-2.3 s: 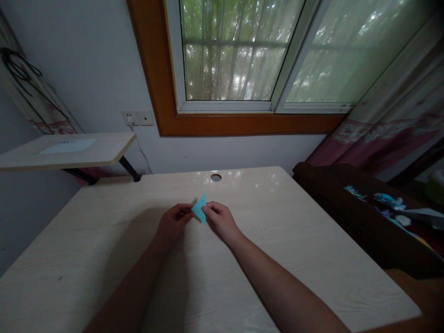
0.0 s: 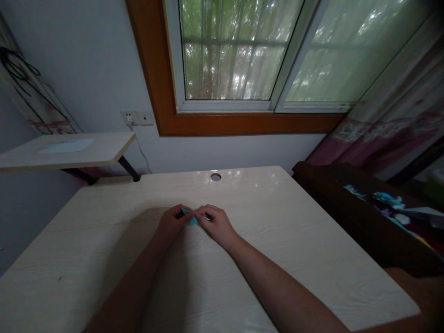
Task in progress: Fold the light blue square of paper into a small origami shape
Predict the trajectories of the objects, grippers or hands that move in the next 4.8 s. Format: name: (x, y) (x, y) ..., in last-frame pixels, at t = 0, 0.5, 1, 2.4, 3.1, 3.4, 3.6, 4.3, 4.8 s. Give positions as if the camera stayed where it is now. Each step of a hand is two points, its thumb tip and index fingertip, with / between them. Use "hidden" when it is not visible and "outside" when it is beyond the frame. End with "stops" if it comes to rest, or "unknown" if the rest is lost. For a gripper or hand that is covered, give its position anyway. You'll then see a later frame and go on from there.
light blue origami paper: (192, 218) (192, 217) (192, 214) (193, 215) (197, 215) (196, 216) (199, 211) stops
left hand: (193, 214)/(193, 213) (189, 210)/(191, 211) (184, 205)/(185, 205) (187, 208)/(187, 210) (194, 213)/(193, 214) (193, 213)/(193, 215) (185, 208)/(186, 210) (194, 214)/(194, 215) (189, 213)/(190, 215)
right hand: (197, 216)/(195, 218) (198, 215)/(196, 218) (200, 214)/(198, 216) (201, 211)/(198, 211) (202, 211)/(200, 212) (202, 210)/(200, 211) (208, 204)/(206, 205) (201, 212)/(199, 212) (209, 207)/(206, 207)

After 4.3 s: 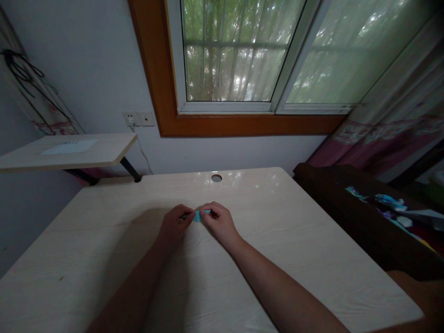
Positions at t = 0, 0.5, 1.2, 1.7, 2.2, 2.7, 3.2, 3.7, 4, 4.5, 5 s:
light blue origami paper: (197, 216) (197, 213) (200, 210) (199, 214) (197, 215) (196, 212) (195, 214) (197, 213) (201, 206) (196, 215) (196, 213)
left hand: (195, 215)/(195, 216) (190, 214)/(190, 216) (185, 210)/(186, 213) (193, 212)/(193, 214) (194, 214)/(195, 215) (189, 211)/(189, 213) (191, 212)/(191, 214) (188, 211)/(188, 215) (177, 205)/(180, 207) (192, 213)/(192, 215) (190, 213)/(190, 215)
right hand: (202, 213)/(199, 213) (210, 208)/(207, 208) (212, 204)/(209, 208) (207, 207)/(204, 210) (202, 213)/(199, 212) (209, 208)/(206, 209) (204, 210)/(201, 212) (208, 207)/(205, 210) (213, 204)/(211, 206) (204, 210)/(201, 211) (208, 208)/(206, 210)

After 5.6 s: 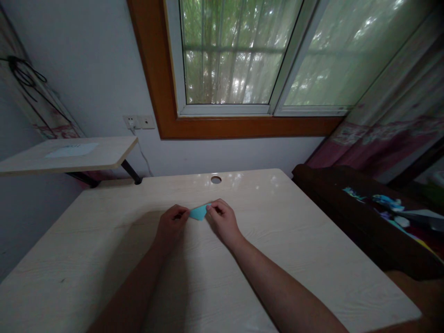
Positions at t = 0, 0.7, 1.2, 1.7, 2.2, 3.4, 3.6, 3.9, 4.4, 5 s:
left hand: (188, 212)/(189, 215) (196, 222)/(198, 208) (194, 221)/(198, 213) (192, 219)/(194, 224) (191, 216)/(188, 223) (185, 212)/(185, 215) (183, 212)/(185, 204) (194, 223)/(194, 216) (194, 219)/(185, 213) (190, 216)/(186, 205)
right hand: (209, 207)/(208, 211) (211, 206)/(211, 211) (208, 210)/(208, 215) (204, 215)/(203, 217) (201, 221)/(203, 226) (203, 218)/(199, 214) (204, 216)/(201, 215) (207, 213)/(206, 213) (202, 219)/(205, 213) (208, 212)/(210, 208)

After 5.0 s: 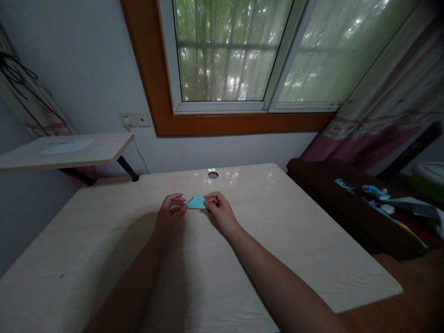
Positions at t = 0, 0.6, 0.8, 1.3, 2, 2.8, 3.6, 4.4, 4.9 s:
left hand: (187, 206)/(183, 196) (191, 209)/(193, 208) (192, 209)/(193, 209) (190, 208)/(190, 209) (185, 204)/(185, 206) (198, 217)/(198, 204) (192, 208)/(190, 216) (185, 203)/(184, 193) (186, 212)/(191, 205)
right hand: (205, 202)/(207, 199) (204, 202)/(202, 203) (199, 208)/(197, 205) (205, 204)/(204, 203) (205, 201)/(203, 203) (205, 203)/(206, 210) (206, 201)/(202, 211) (203, 206)/(198, 206) (206, 205)/(199, 202)

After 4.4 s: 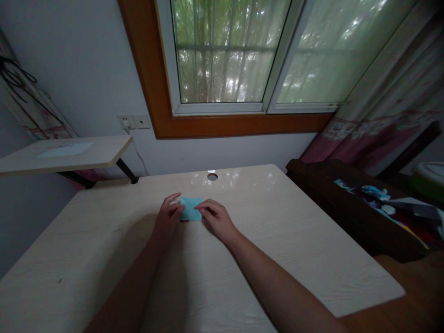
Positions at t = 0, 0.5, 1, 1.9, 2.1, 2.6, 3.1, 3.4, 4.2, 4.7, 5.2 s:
left hand: (184, 207)/(182, 196) (185, 215)/(190, 208) (190, 213)/(189, 213) (193, 215)/(193, 206) stops
right hand: (202, 209)/(196, 210) (205, 208)/(197, 205) (199, 211)/(197, 212) (200, 210)/(201, 210) (200, 209)/(202, 209) (201, 209)/(204, 200) (201, 209)/(202, 202) (201, 209)/(202, 201) (201, 209)/(203, 201) (201, 209)/(201, 205) (200, 211)/(199, 205)

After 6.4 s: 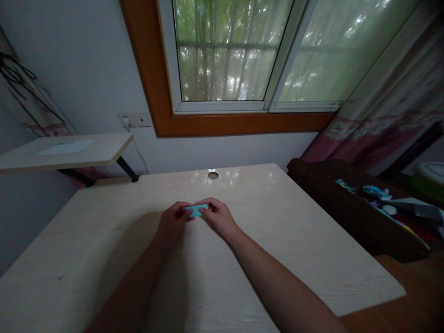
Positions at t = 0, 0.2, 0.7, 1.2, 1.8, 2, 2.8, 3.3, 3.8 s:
right hand: (201, 210)/(199, 205) (201, 209)/(199, 205) (201, 208)/(199, 205) (201, 210)/(201, 200) (201, 210)/(198, 205) (201, 209)/(198, 205) (196, 216)/(196, 204) (198, 213)/(200, 202) (205, 203)/(208, 195)

